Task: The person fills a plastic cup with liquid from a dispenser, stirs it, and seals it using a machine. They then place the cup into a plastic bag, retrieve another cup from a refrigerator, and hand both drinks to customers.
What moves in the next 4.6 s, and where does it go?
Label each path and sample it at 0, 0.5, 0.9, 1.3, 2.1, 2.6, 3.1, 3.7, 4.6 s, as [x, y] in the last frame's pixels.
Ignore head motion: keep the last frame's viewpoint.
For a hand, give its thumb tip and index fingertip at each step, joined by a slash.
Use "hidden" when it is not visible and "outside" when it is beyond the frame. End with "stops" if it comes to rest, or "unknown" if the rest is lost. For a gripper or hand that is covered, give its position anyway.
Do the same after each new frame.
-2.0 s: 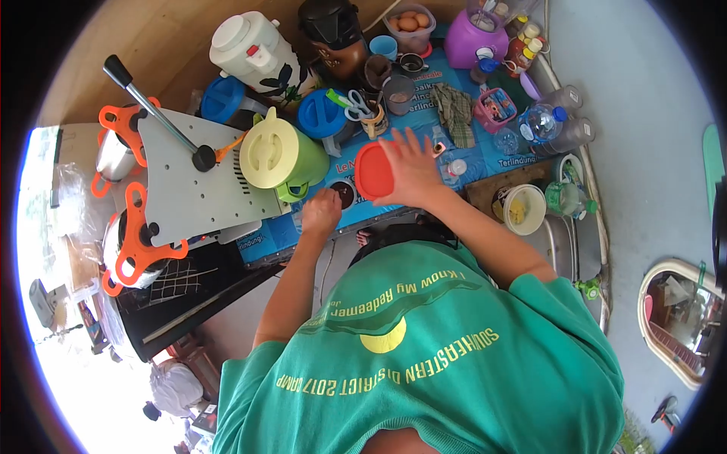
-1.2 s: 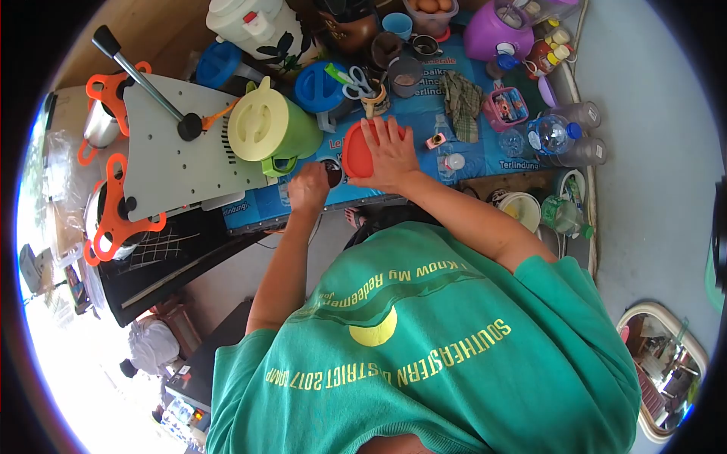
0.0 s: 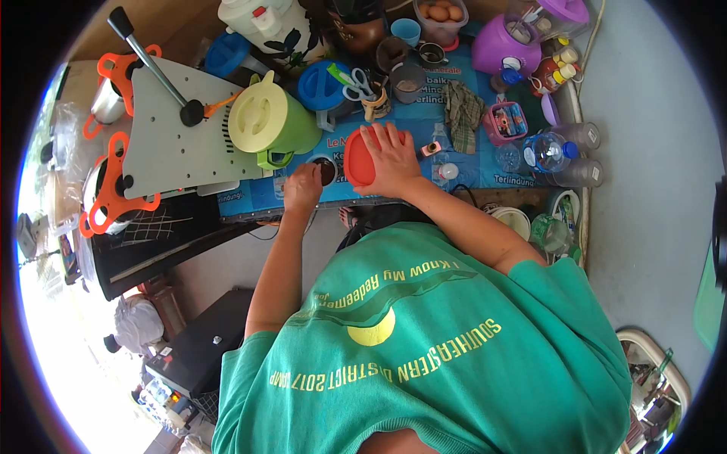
clear plastic cup of tea: [324, 171] [324, 171] hidden hidden [324, 178] [234, 257] [188, 259] [200, 211] [217, 202]
sealer's sliding metal cup tray: hidden hidden hidden hidden [213, 189] [213, 189] [213, 189] [234, 211] [198, 223]
metal stirring spoon: [321, 167] [303, 182] [356, 102] [336, 101] hidden hidden hidden hidden hidden
left hand: [315, 163]/[313, 166] [300, 189]/[299, 191] [354, 111]/[359, 101] [331, 117]/[320, 110] [320, 199]/[312, 159] [229, 276]/[218, 245] [179, 278]/[173, 249] [186, 233]/[181, 199] [215, 234]/[202, 224]
right hand: [362, 185]/[366, 124] [362, 186]/[367, 124] [362, 186]/[366, 124] [353, 186]/[354, 126] [354, 187]/[355, 128] [245, 204]/[248, 197] [234, 215]/[235, 209] [260, 237]/[253, 230] [220, 186]/[211, 195]

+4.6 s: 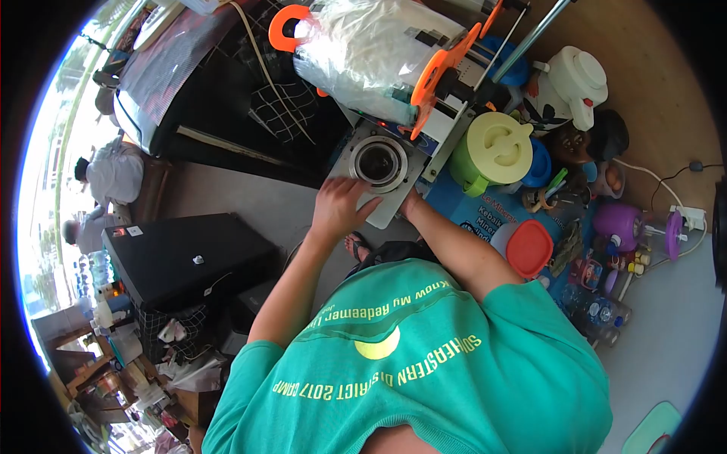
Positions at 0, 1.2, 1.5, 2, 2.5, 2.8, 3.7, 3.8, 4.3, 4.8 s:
sealer's sliding metal cup tray: [373, 176] [385, 139] [365, 163] stops
sealer lever with black grip: outside outside outside outside outside outside outside [532, 104] [460, 220] [582, 28]
crinkled sealing film roll with orange ends: [366, 59] [366, 59] [366, 59] [360, 50] [347, 64] [388, 71] [395, 69] [392, 72] [387, 66] [383, 57]
left hand: [376, 201]/[370, 179] [400, 158]/[401, 151] outside [425, 108]/[401, 44] [413, 111]/[399, 43] [428, 90]/[423, 30] [423, 74]/[404, 37] [423, 71]/[403, 35] [436, 64]/[417, 26] [445, 74]/[413, 22]
right hand: [396, 153]/[376, 151] [463, 208]/[450, 207] [648, 81]/[602, 54] outside outside outside unknown

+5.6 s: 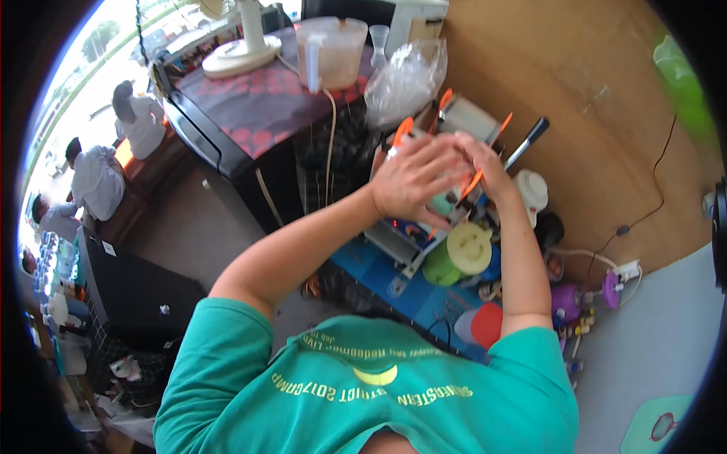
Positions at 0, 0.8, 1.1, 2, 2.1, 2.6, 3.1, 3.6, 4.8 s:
clear plastic cup of tea: hidden [394, 241] [394, 241] [386, 253] [385, 253] [376, 256] [238, 185] [236, 89] [239, 88]
sealer's sliding metal cup tray: [390, 243] [385, 246] [375, 258] [371, 268] [371, 268] [375, 270] [370, 263] [381, 249] [369, 260]
crinkled sealing film roll with orange ends: [432, 176] [417, 174] [411, 171] [426, 172] stops
left hand: [444, 222]/[465, 173] [374, 254]/[376, 255] [357, 271]/[360, 274] [385, 268]/[376, 246] [384, 266]/[375, 244] [378, 265]/[376, 236] [250, 155]/[247, 121] [245, 65]/[234, 52] [160, 401]/[162, 402]
right hand: [461, 131]/[441, 137] [425, 175]/[431, 141] [415, 189]/[421, 156] [386, 260]/[372, 260] [384, 258]/[369, 257] [385, 260]/[370, 257] [365, 285]/[358, 296] [384, 276]/[371, 275] [328, 315]/[328, 317]

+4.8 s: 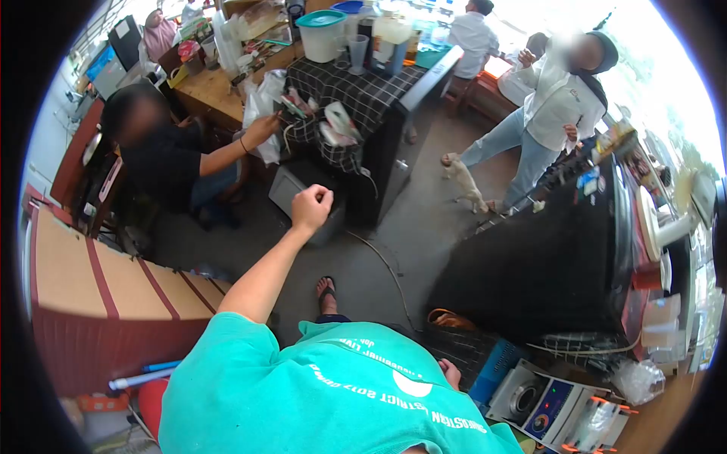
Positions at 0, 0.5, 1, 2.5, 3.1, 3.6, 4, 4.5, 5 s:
clear plastic cup of tea: [650, 276] [650, 276] [650, 276] [650, 276] [650, 276] [650, 276] [650, 276] [651, 280] [684, 292]
clear plastic carrier bag: [265, 119] [243, 91] [250, 130] [565, 405] [610, 399] [615, 394] [621, 408] [614, 410] [631, 366]
left hand: [331, 189]/[328, 190] [263, 111]/[256, 115] [281, 157]/[278, 159] [570, 366]/[573, 367] [591, 368]/[600, 356] [621, 356]/[614, 358] [625, 375]/[622, 375] [667, 300]/[679, 276] [700, 299]/[702, 271]
right hand: [446, 357]/[442, 355] [394, 293]/[392, 292] [390, 280]/[390, 280] [561, 403]/[558, 399] [585, 382]/[590, 373] [584, 386]/[595, 390] [584, 407]/[594, 402] [599, 422]/[596, 417] [669, 354]/[666, 349]

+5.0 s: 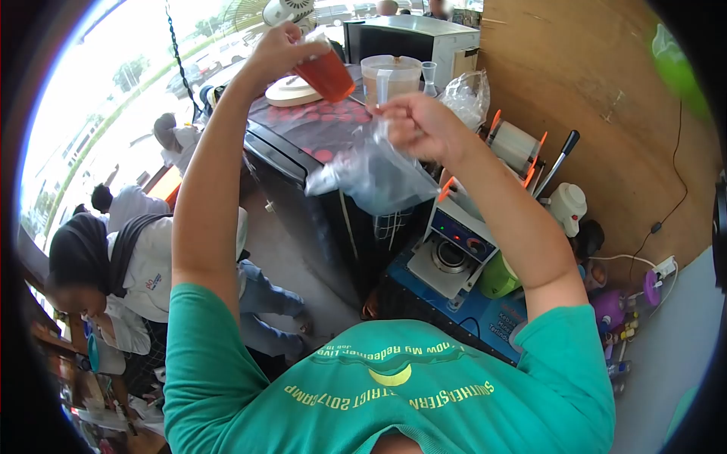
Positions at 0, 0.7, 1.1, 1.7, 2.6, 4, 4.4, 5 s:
clear plastic cup of tea: [325, 72] [333, 124] [323, 122] [322, 121] [320, 118] [320, 118] [320, 118] [329, 121]
clear plastic carrier bag: [373, 176] [346, 103] [340, 124] [358, 111] [344, 113] [336, 117] [336, 115] [337, 109]
left hand: [326, 47]/[303, 44] [340, 103]/[310, 80] [345, 111]/[319, 87] [367, 106]/[353, 91] [399, 148]/[398, 142] [287, 87]/[284, 100] [297, 90]/[290, 109] [262, 57]/[274, 60]
right hand: [382, 99]/[374, 106] [347, 26]/[327, 31] [364, 83]/[374, 85] [351, 62]/[354, 67] [350, 71]/[360, 79] [348, 54]/[346, 57] [352, 55]/[349, 57] [354, 27]/[347, 22]

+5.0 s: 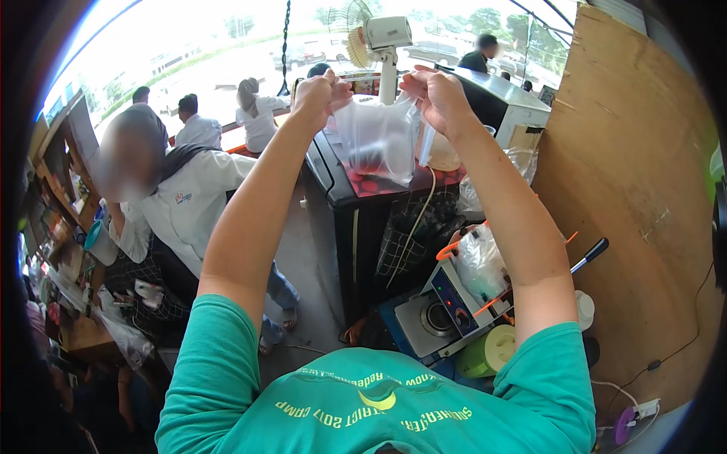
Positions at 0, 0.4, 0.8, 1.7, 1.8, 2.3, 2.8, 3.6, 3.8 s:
clear plastic cup of tea: [373, 148] [315, 197] [177, 325] [111, 402] [105, 395] [96, 383] hidden hidden hidden
clear plastic carrier bag: [378, 140] [297, 178] [150, 339] [100, 403] [95, 397] [86, 382] hidden hidden hidden
left hand: [332, 70]/[342, 76] [248, 89]/[267, 93] [112, 291]/[116, 281] [115, 433]/[114, 430] [119, 431]/[119, 430] [138, 428]/[139, 429] [148, 417]/[150, 418] [164, 426]/[166, 425] [167, 424]/[170, 423]
right hand: [415, 70]/[413, 63] [296, 74]/[297, 62] [122, 309]/[109, 252] unknown

